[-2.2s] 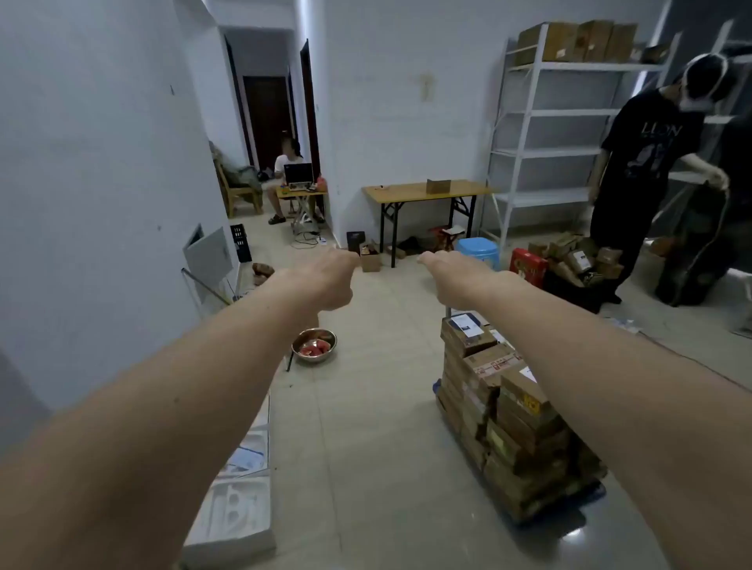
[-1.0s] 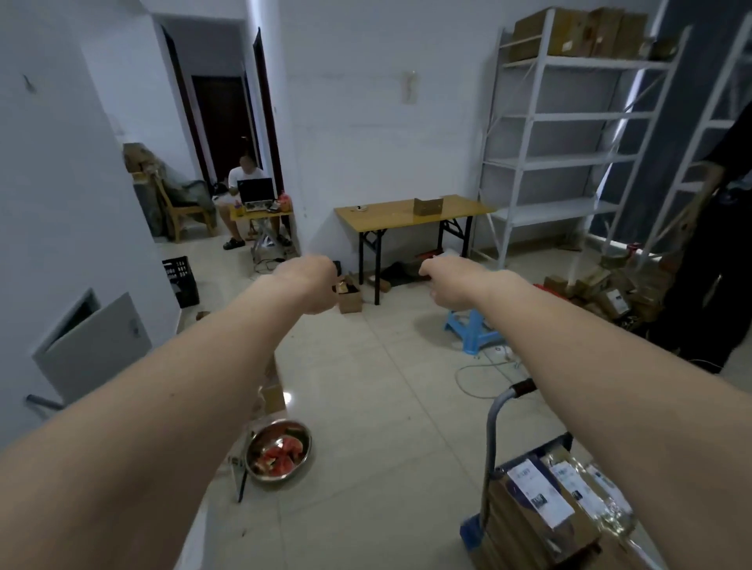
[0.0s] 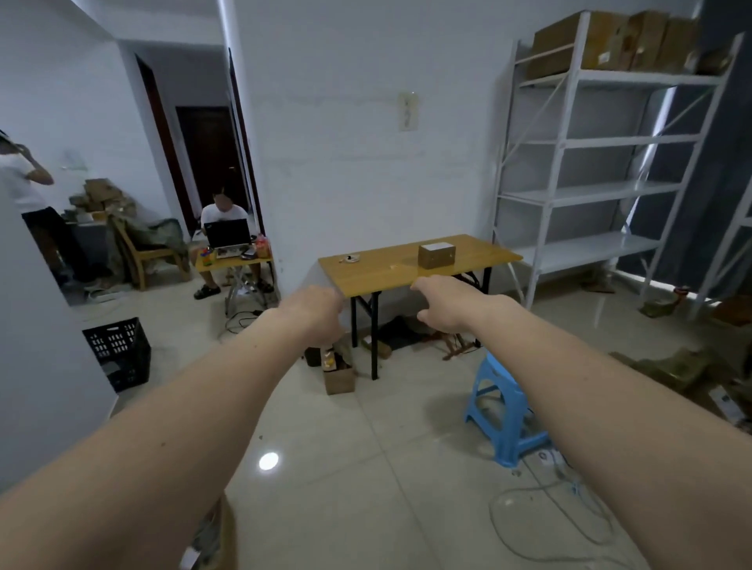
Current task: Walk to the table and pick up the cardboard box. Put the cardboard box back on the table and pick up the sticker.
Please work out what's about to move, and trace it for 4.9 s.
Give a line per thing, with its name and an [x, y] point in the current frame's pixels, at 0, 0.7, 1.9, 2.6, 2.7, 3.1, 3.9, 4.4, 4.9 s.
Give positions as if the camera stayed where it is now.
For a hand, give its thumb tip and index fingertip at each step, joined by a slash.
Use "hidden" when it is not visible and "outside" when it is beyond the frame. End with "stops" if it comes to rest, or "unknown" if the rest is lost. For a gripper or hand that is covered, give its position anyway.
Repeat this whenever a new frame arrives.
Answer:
left hand: [340, 322]/[340, 303] [364, 237]/[361, 233] [417, 209]/[415, 206] [429, 219]/[426, 217] [431, 221]/[428, 220] [422, 233]/[420, 233] [414, 266]/[410, 264] [404, 274]/[397, 273] [403, 274]/[396, 274]
right hand: [422, 311]/[418, 296] [392, 235]/[389, 226] [425, 211]/[421, 207] [436, 220]/[431, 219] [437, 223]/[432, 222] [429, 233]/[424, 233] [423, 264]/[416, 263] [403, 272]/[399, 264] [404, 273]/[401, 267]

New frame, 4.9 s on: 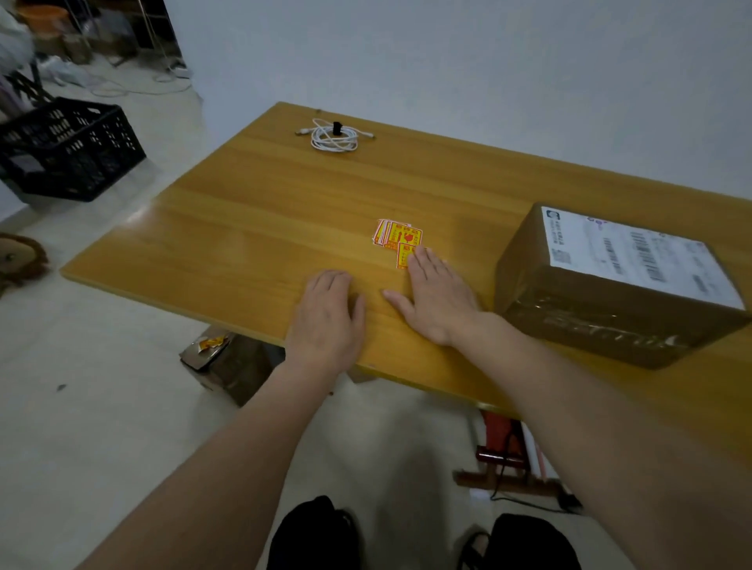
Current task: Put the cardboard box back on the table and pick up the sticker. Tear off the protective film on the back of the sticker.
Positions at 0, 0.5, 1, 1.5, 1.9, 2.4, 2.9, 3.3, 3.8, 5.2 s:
yellow and red fragile sticker: [408, 255] [412, 332] [443, 401] [590, 455] [608, 490] [583, 477] [582, 483] [597, 477] [619, 458] [607, 462]
left hand: [361, 293]/[347, 276] [365, 320]/[368, 291] [427, 420]/[429, 365] [609, 482]/[633, 500] [646, 527]/[715, 558] [607, 515]/[662, 514] [603, 523]/[659, 537] [614, 524]/[653, 482] [622, 478]/[698, 500] [633, 478]/[660, 464]
right hand: [386, 288]/[413, 251] [392, 387]/[410, 323] [472, 407]/[455, 409] [655, 497]/[665, 498] [677, 523]/[658, 558] [632, 509]/[617, 542] [634, 512]/[620, 534] [650, 508]/[661, 549] [695, 491]/[712, 516] [670, 470]/[666, 448]

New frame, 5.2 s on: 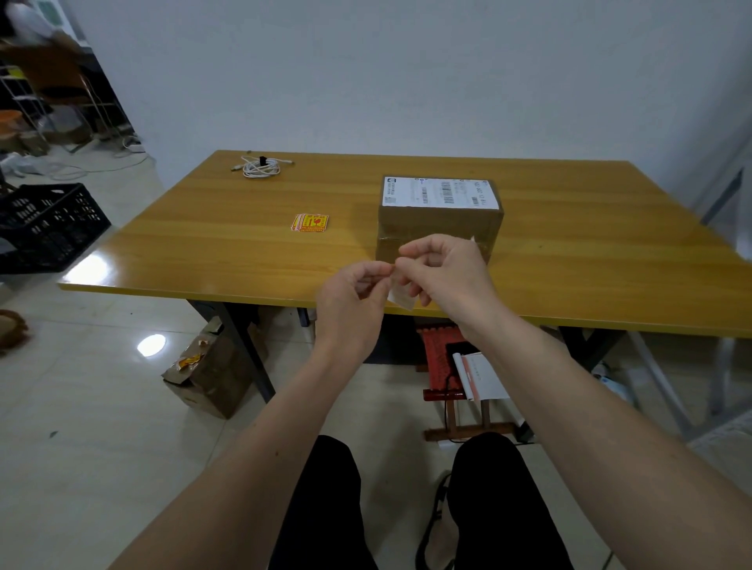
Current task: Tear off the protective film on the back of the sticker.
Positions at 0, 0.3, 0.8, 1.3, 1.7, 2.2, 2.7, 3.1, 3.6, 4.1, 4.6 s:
yellow and red fragile sticker: [402, 291] [397, 288] [383, 287] [383, 289] [382, 287] [386, 287] [389, 289] [379, 282] stops
left hand: [391, 279]/[397, 266] [394, 282]/[392, 263] [383, 278]/[394, 267] [391, 276]/[399, 269] [390, 276]/[398, 267] [393, 275]/[401, 268] [393, 284]/[382, 275] [383, 276]/[364, 245] [387, 282]/[378, 259] [384, 278]/[386, 269] [382, 280]/[386, 269]
right hand: [398, 265]/[398, 257] [404, 267]/[399, 270] [392, 270]/[398, 262] [396, 272]/[389, 271] [393, 273]/[389, 269] [406, 272]/[399, 257] [402, 269]/[402, 261] [378, 270]/[381, 283] [383, 278]/[389, 292] [384, 274]/[382, 287] [382, 280]/[382, 290]

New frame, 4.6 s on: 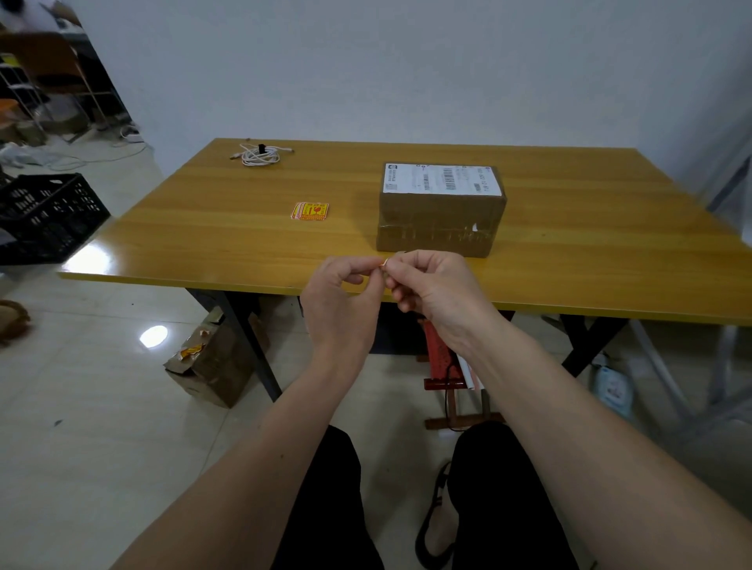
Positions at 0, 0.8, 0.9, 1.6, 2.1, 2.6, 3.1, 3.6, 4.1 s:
yellow and red fragile sticker: [384, 267] [388, 278] [388, 278] [397, 283] [396, 284] [398, 287] [404, 291] [420, 267] [432, 257]
white sticker backing film: hidden hidden hidden hidden hidden hidden hidden [429, 271] [458, 259]
left hand: [383, 267]/[387, 254] [389, 273]/[393, 264] [391, 273]/[393, 264] [391, 266]/[393, 255] [393, 270]/[400, 257] [400, 273]/[405, 262] [400, 269]/[407, 262] [403, 256]/[410, 253] [413, 244]/[416, 242]
right hand: [383, 267]/[383, 276] [384, 273]/[386, 280] [386, 272]/[384, 280] [390, 263]/[390, 280] [391, 270]/[395, 281] [391, 271]/[395, 281] [399, 274]/[403, 283] [433, 277]/[440, 285] [467, 268]/[476, 272]

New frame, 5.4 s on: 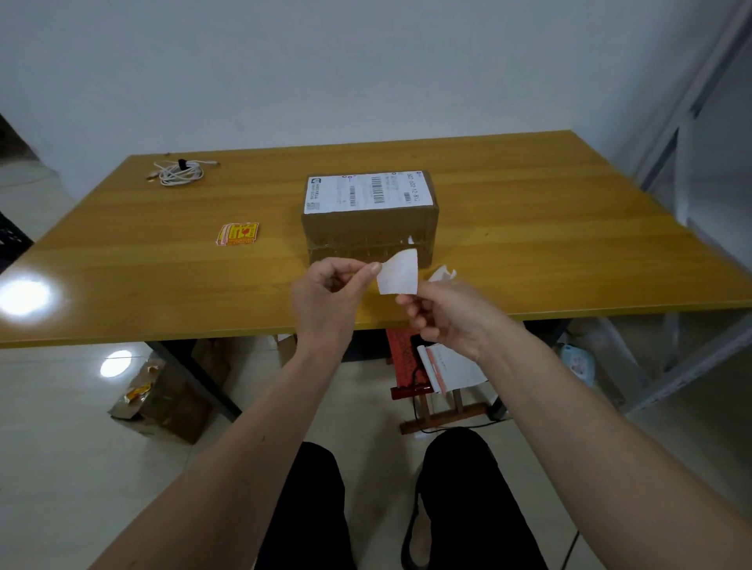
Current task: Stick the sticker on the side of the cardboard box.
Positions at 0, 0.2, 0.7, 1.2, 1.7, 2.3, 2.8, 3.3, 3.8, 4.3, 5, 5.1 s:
yellow and red fragile sticker: [398, 273] [387, 293] [367, 299] [371, 309] [363, 336] [343, 294] [344, 288] [363, 277] [409, 237] [405, 230] stops
left hand: [378, 262]/[371, 264] [364, 272]/[358, 274] [353, 293]/[350, 288] [340, 306]/[340, 288] [370, 314]/[368, 295] [332, 299]/[334, 299] [336, 295]/[334, 293] [323, 272]/[345, 274] [390, 244]/[375, 199] [391, 237]/[379, 202] [383, 243]/[379, 204] [381, 245]/[383, 205]
right hand: [400, 291]/[397, 306] [397, 277]/[388, 296] [372, 304]/[364, 303] [379, 304]/[376, 290] [374, 308]/[360, 290] [393, 290]/[386, 268] [363, 286]/[361, 292] [383, 277]/[383, 284] [423, 237]/[421, 240] [424, 231]/[419, 234] stops

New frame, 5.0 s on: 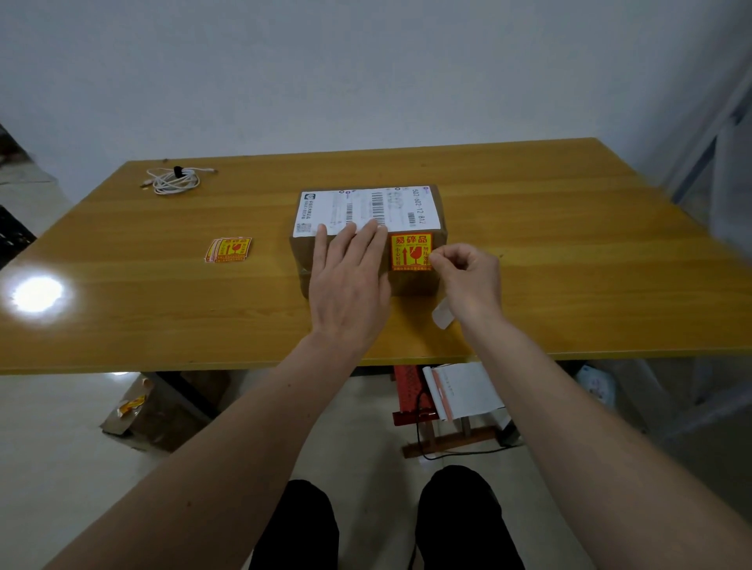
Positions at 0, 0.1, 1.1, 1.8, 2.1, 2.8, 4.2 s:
left hand: [382, 271]/[377, 226] [380, 273]/[382, 228] [370, 282]/[388, 237] [369, 286]/[389, 236] [371, 284]/[389, 235] [372, 285]/[387, 236] [385, 258]/[384, 215]
right hand: [434, 253]/[428, 256] [432, 254]/[427, 257] [431, 254]/[425, 258] [434, 260]/[427, 261] [445, 261]/[438, 262] [428, 228]/[428, 211] [438, 255]/[428, 218]

